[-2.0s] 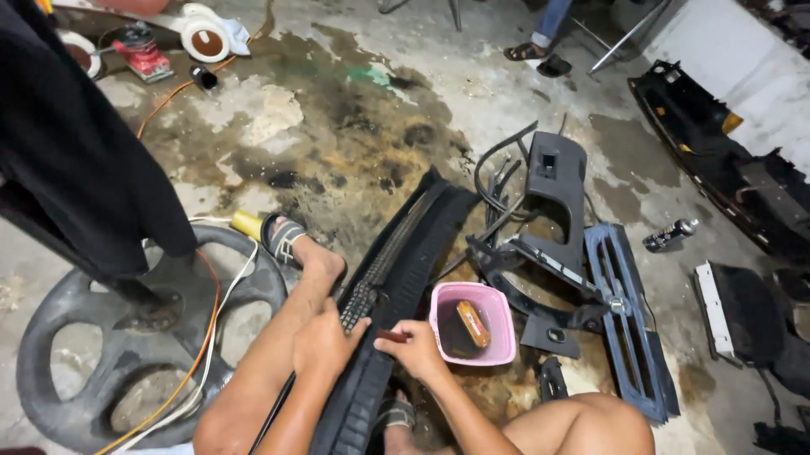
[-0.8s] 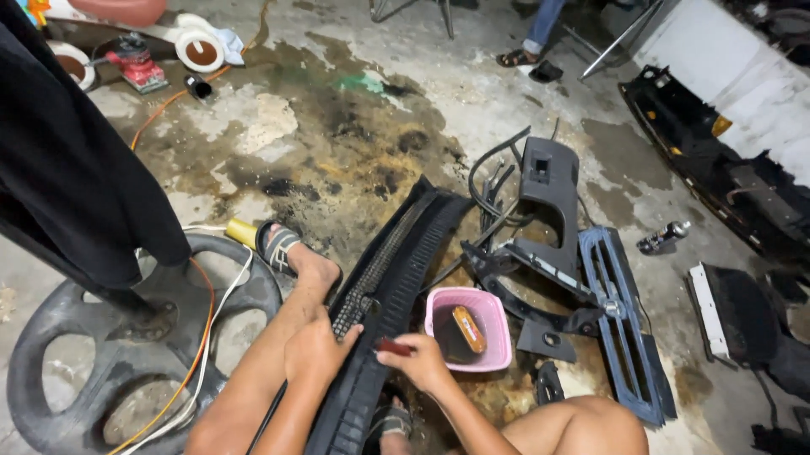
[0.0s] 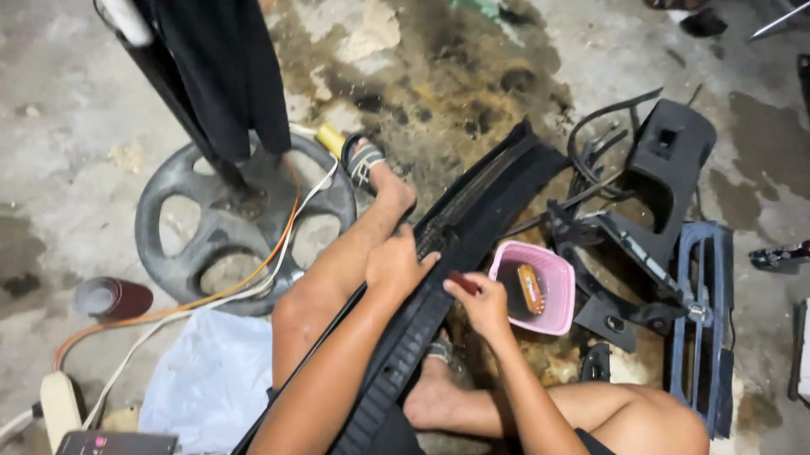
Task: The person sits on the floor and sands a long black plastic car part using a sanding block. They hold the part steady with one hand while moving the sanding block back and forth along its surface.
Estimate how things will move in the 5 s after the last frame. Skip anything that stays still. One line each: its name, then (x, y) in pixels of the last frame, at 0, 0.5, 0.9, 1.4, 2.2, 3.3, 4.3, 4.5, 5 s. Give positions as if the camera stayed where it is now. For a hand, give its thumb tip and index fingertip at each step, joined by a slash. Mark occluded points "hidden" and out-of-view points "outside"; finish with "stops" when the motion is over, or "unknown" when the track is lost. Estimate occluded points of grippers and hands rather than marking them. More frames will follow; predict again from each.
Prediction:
long black plastic car cowl panel: (430, 278) (422, 291) stops
right hand: (446, 286)/(458, 280) (446, 285)/(455, 281) (454, 290)/(463, 287) (444, 277)/(453, 277) (455, 291)/(465, 288) (459, 291)/(464, 293) (457, 286)/(478, 293) (446, 280)/(466, 286) (452, 288)/(473, 295)

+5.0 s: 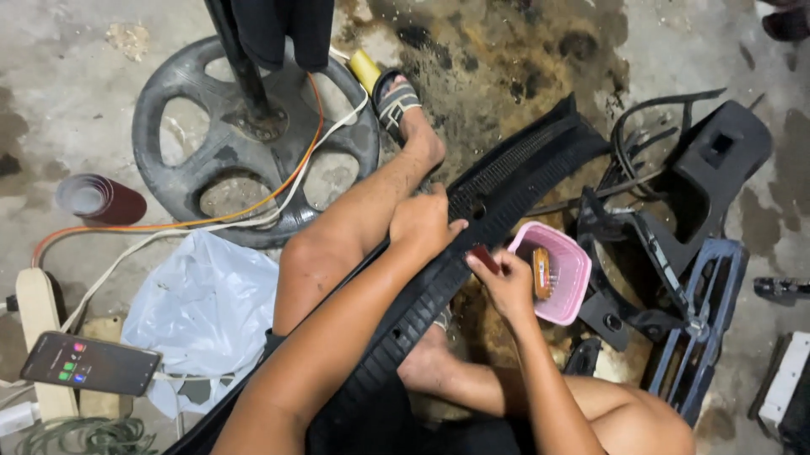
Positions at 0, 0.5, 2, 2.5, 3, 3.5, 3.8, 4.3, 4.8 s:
small reddish-brown sandpaper piece: (485, 259) (472, 244) (474, 241) (484, 257) (475, 236) (508, 242) (512, 291) (490, 285) (484, 275)
right hand: (468, 259)/(488, 270) (459, 245)/(478, 254) (458, 245)/(477, 252) (467, 257)/(486, 267) (459, 239)/(480, 249) (487, 239)/(504, 248) (503, 288)/(501, 286) (484, 279)/(481, 280) (469, 277)/(478, 287)

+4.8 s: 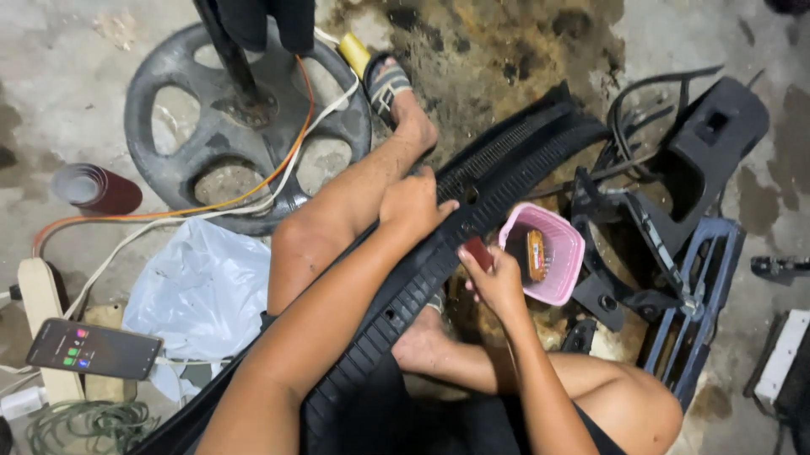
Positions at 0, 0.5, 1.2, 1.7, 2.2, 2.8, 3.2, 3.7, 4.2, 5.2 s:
small reddish-brown sandpaper piece: (477, 253) (467, 236) (476, 241) (472, 237) (482, 253) (482, 248) (478, 249) (470, 243) (468, 237) (533, 258)
right hand: (463, 254)/(471, 264) (450, 239)/(458, 245) (457, 241)/(470, 248) (457, 241)/(472, 248) (465, 252)/(478, 262) (463, 250)/(479, 261) (458, 252)/(470, 256) (454, 248)/(469, 257) (452, 240)/(467, 248) (524, 258)/(532, 272)

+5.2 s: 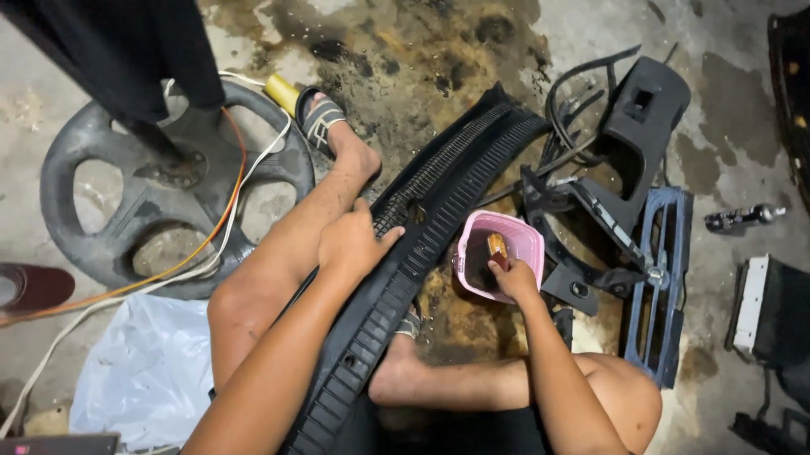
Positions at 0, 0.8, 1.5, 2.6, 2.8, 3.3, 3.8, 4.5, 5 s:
small reddish-brown sandpaper piece: (499, 262) (488, 249) (420, 261) (422, 269) (415, 264) (417, 267) (416, 265) (415, 274) (454, 292)
right hand: (490, 264)/(501, 275) (488, 252)/(484, 245) (411, 270)/(424, 269) (416, 278)/(444, 272) (405, 271)/(442, 262) (401, 271)/(435, 265) (404, 270)/(435, 267) (405, 278)/(421, 273) (438, 294)/(446, 285)

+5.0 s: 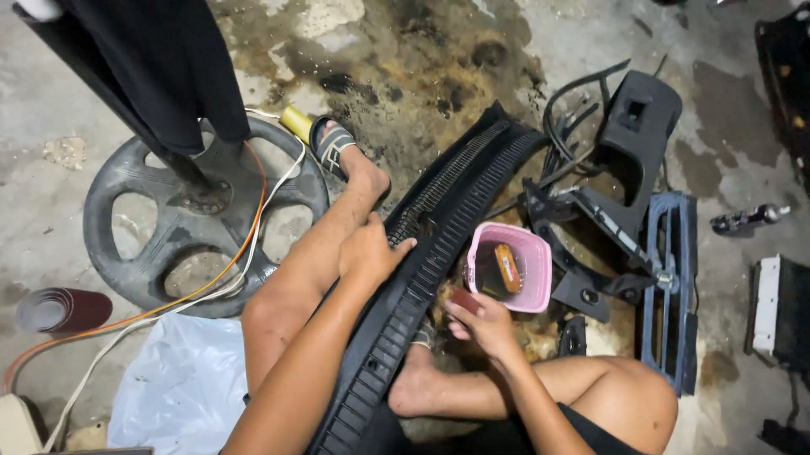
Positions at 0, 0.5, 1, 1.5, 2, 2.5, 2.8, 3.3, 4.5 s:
small reddish-brown sandpaper piece: (463, 303) (492, 297) (495, 283) (500, 256) (438, 303) (441, 293) (451, 295) (437, 283) (438, 275)
right hand: (448, 305)/(456, 297) (482, 299)/(484, 292) (487, 288)/(501, 279) (496, 256)/(495, 252) (437, 309)/(437, 303) (434, 296)/(439, 289) (446, 294)/(446, 294) (420, 287)/(431, 282) (424, 280)/(435, 276)

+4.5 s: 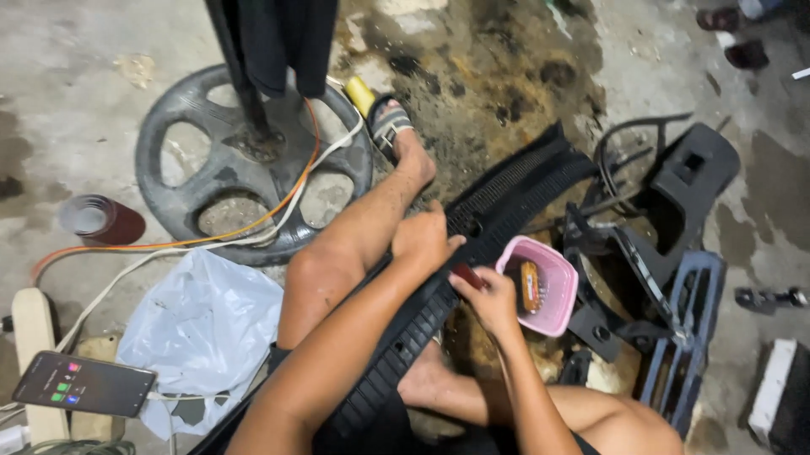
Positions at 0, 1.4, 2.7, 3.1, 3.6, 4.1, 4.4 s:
small reddish-brown sandpaper piece: (467, 277) (542, 314) (516, 295) stops
left hand: (464, 240)/(432, 212) (457, 236)/(422, 216) (500, 293)/(516, 290) (505, 304)/(520, 298) (501, 296)/(515, 295) (508, 294)/(517, 289) (513, 293)/(520, 290)
right hand: (452, 278)/(464, 277) (546, 331)/(554, 325) (518, 313)/(520, 300) (514, 310)/(515, 299) (525, 305)/(527, 298) (514, 309)/(525, 300) (514, 306)/(518, 300)

